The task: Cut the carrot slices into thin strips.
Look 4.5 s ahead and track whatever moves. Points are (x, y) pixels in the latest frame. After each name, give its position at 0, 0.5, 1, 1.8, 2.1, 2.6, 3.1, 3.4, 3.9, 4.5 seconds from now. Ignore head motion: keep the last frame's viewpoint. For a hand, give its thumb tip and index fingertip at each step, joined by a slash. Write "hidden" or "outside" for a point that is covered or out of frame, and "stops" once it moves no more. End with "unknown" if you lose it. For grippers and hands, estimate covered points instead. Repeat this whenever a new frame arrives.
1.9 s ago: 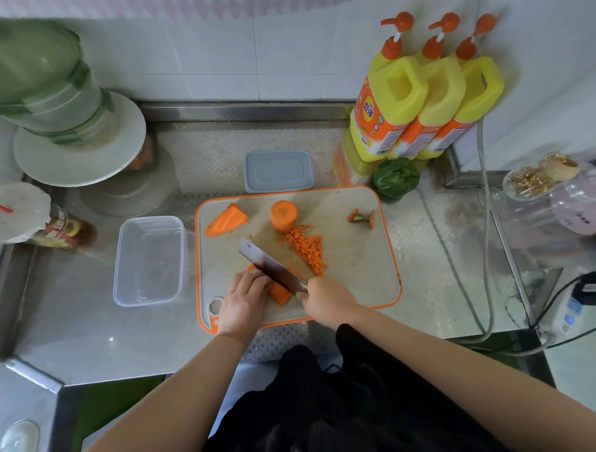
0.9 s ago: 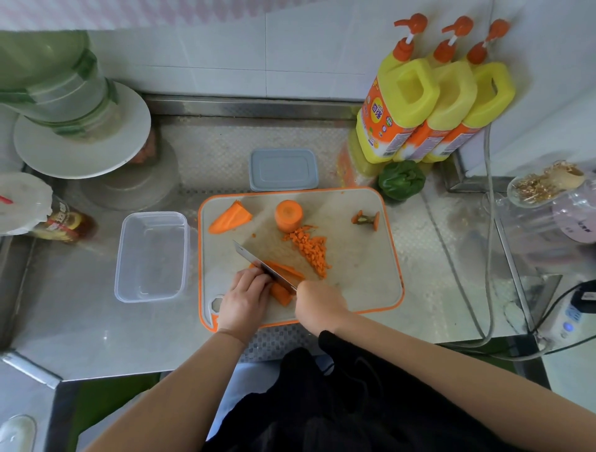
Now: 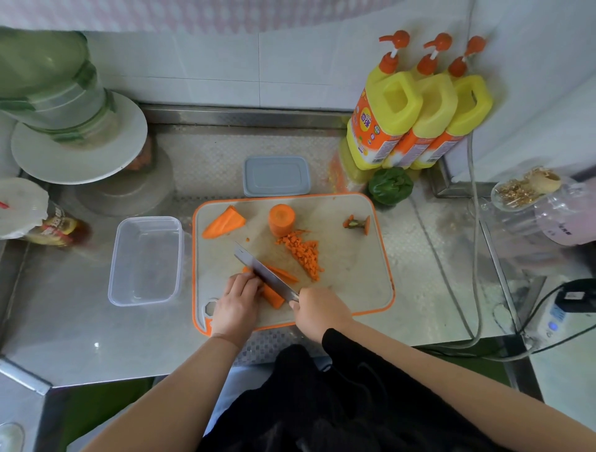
left hand: (256, 289)/(258, 284) (256, 287)/(258, 283) (256, 290)/(259, 285) (253, 294)/(259, 286) (251, 293)/(260, 286) (255, 295)/(259, 288) (259, 304)/(265, 293) (262, 304)/(266, 296) (264, 303)/(267, 296) (257, 305)/(266, 300)
right hand: (292, 297)/(301, 305) (297, 298)/(299, 301) (295, 302)/(298, 309) (293, 300)/(302, 308) (299, 305)/(303, 314) (294, 307)/(294, 309) (291, 303)/(301, 314) (294, 306)/(300, 311) (298, 310)/(300, 311) (299, 312)/(299, 317)

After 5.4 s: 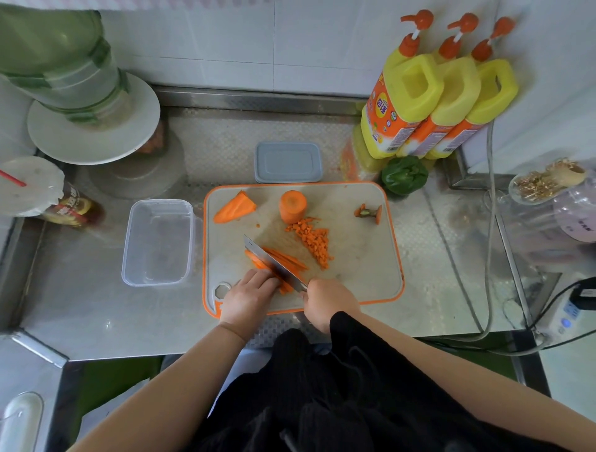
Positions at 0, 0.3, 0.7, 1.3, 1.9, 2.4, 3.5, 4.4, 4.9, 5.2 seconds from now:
steel kitchen knife with black handle: (279, 267) (279, 265) (275, 267) (276, 265) (275, 266) (280, 263) (277, 268) (278, 267) (290, 259) (290, 254)
left hand: (270, 297)/(275, 283) (269, 297)/(275, 283) (267, 299)/(275, 284) (270, 294)/(275, 283) (270, 297)/(275, 283) (265, 299)/(275, 285) (265, 294)/(272, 286) (267, 296)/(275, 274) (268, 287)/(277, 273) (264, 280)/(266, 274)
right hand: (309, 293)/(311, 295) (307, 293)/(310, 297) (306, 294)/(307, 297) (310, 292)/(308, 294) (303, 294)/(304, 297) (299, 286)/(309, 293) (307, 289)/(312, 296) (303, 291)/(311, 300) (309, 280)/(324, 290) (314, 275)/(324, 282)

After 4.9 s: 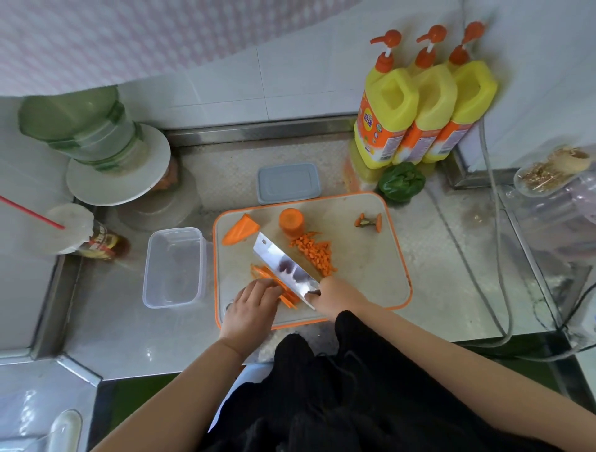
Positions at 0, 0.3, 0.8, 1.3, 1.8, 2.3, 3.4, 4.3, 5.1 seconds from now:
steel kitchen knife with black handle: (290, 272) (290, 268) (296, 296) (307, 253) (315, 254) (312, 257) (312, 263) (303, 265) (289, 260)
bunch of cut carrot slices and strips: (278, 286) (281, 285) (287, 282) (286, 282) (292, 286) (284, 281) (280, 277) (284, 277) (284, 273)
left hand: (274, 302)/(280, 287) (267, 294)/(270, 289) (287, 267)/(281, 285) (261, 267)/(257, 244) (286, 298)/(294, 271) (275, 304)/(275, 284) (293, 287)/(265, 259) (290, 287)/(282, 275) (290, 277)/(288, 279)
right hand: (310, 292)/(324, 300) (313, 286)/(326, 292) (310, 303)/(313, 284) (337, 276)/(344, 272) (342, 279)/(348, 274) (335, 279)/(340, 271) (334, 285)/(340, 284) (324, 285)/(330, 291) (313, 284)/(318, 288)

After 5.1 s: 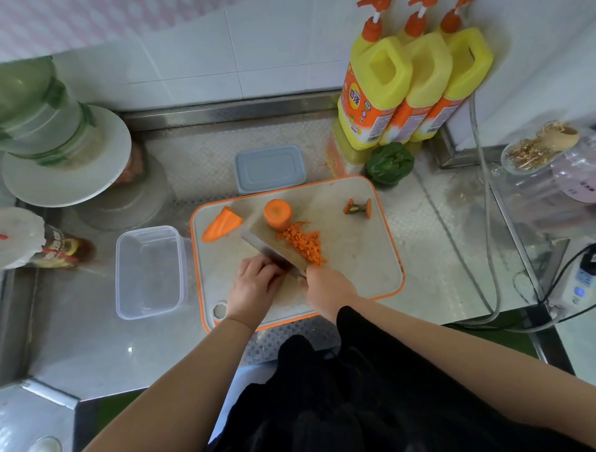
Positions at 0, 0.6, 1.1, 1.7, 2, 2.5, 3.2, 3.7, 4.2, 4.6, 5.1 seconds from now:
steel kitchen knife with black handle: (278, 255) (273, 263) (276, 256) (267, 267) (263, 266) (272, 259) (263, 270) (271, 263) (264, 276) stops
left hand: (280, 273)/(278, 274) (274, 281)/(270, 278) (277, 277)/(273, 277) (267, 279)/(263, 278) (268, 277)/(264, 275) (264, 282)/(260, 277) (271, 286)/(260, 282) (271, 287)/(264, 286) (267, 291)/(259, 289) (266, 290)/(261, 289) (262, 291)/(258, 291)
right hand: (305, 279)/(310, 283) (311, 285)/(309, 289) (303, 284)/(307, 291) (304, 289)/(305, 297) (310, 294)/(302, 300) (294, 279)/(307, 291) (306, 295)/(301, 297) (291, 283)/(303, 293) (297, 297)/(300, 299) (298, 300)/(297, 303) (287, 292)/(297, 300)

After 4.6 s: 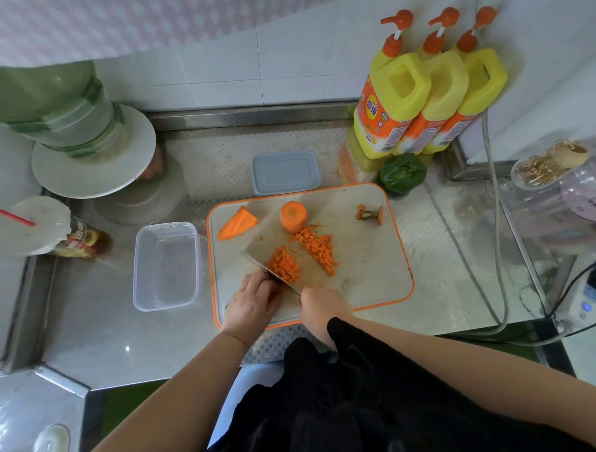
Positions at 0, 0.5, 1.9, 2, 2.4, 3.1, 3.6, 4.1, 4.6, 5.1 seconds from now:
steel kitchen knife with black handle: (277, 277) (278, 276) (266, 280) (268, 281) (273, 270) (264, 282) (268, 283) (258, 286) (263, 286) (252, 282)
left hand: (278, 290)/(273, 289) (275, 290)/(270, 290) (272, 291)/(270, 291) (272, 292)/(269, 292) (265, 294)/(265, 293) (267, 295)/(268, 295) (265, 298)/(264, 298) (266, 301)/(268, 298) (261, 305)/(260, 305) (262, 303)/(266, 299)
right hand: (310, 301)/(309, 304) (301, 292)/(310, 300) (307, 311)/(302, 312) (303, 311)/(301, 311) (296, 290)/(311, 307) (298, 311)/(299, 311) (293, 298)/(303, 305) (295, 308)/(294, 311) (286, 299)/(297, 308) (286, 302)/(289, 307)

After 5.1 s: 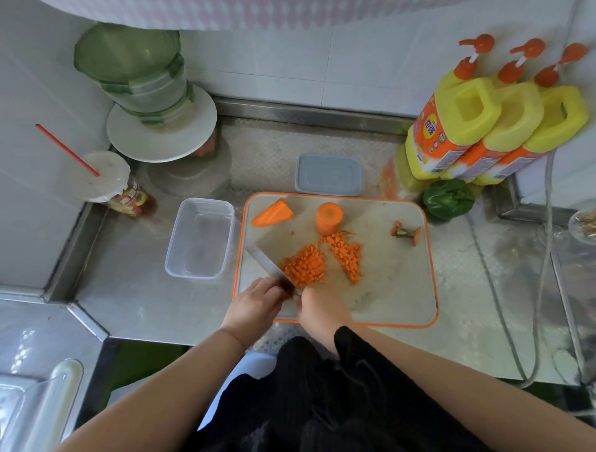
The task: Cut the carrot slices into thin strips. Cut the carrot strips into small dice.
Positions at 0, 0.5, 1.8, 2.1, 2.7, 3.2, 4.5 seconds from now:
steel kitchen knife with black handle: (276, 273) (288, 269) (278, 282) (269, 278) (276, 286) (279, 277) (304, 269)
left hand: (280, 295)/(284, 293) (283, 296)/(271, 291) (275, 294)/(273, 299) (275, 294)/(274, 298) (273, 297)/(272, 303) (274, 302)/(273, 302) (246, 277)/(267, 267)
right hand: (304, 300)/(306, 305) (306, 292)/(317, 304) (304, 302)/(312, 310) (305, 303)/(308, 306) (303, 306)/(310, 313) (301, 296)/(313, 308) (321, 289)/(337, 306)

